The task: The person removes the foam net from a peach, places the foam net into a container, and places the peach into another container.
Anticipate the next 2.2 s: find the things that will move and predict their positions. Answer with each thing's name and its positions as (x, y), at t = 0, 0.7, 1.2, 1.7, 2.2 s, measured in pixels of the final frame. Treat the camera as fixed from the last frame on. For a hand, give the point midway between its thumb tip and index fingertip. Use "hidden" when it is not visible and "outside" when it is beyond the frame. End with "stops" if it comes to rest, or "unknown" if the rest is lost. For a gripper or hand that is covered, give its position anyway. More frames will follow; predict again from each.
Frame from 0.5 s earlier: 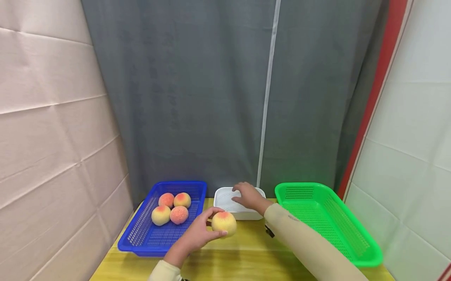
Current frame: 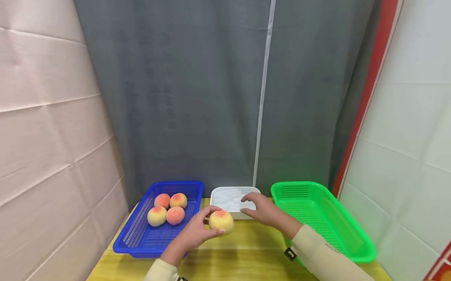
yellow peach with red blush: (221, 222) (223, 225) (217, 226) (185, 218) (163, 216)
left hand: (222, 223) (225, 226) (218, 228) (184, 220) (162, 217)
right hand: (241, 208) (249, 223) (247, 227) (244, 230) (246, 231)

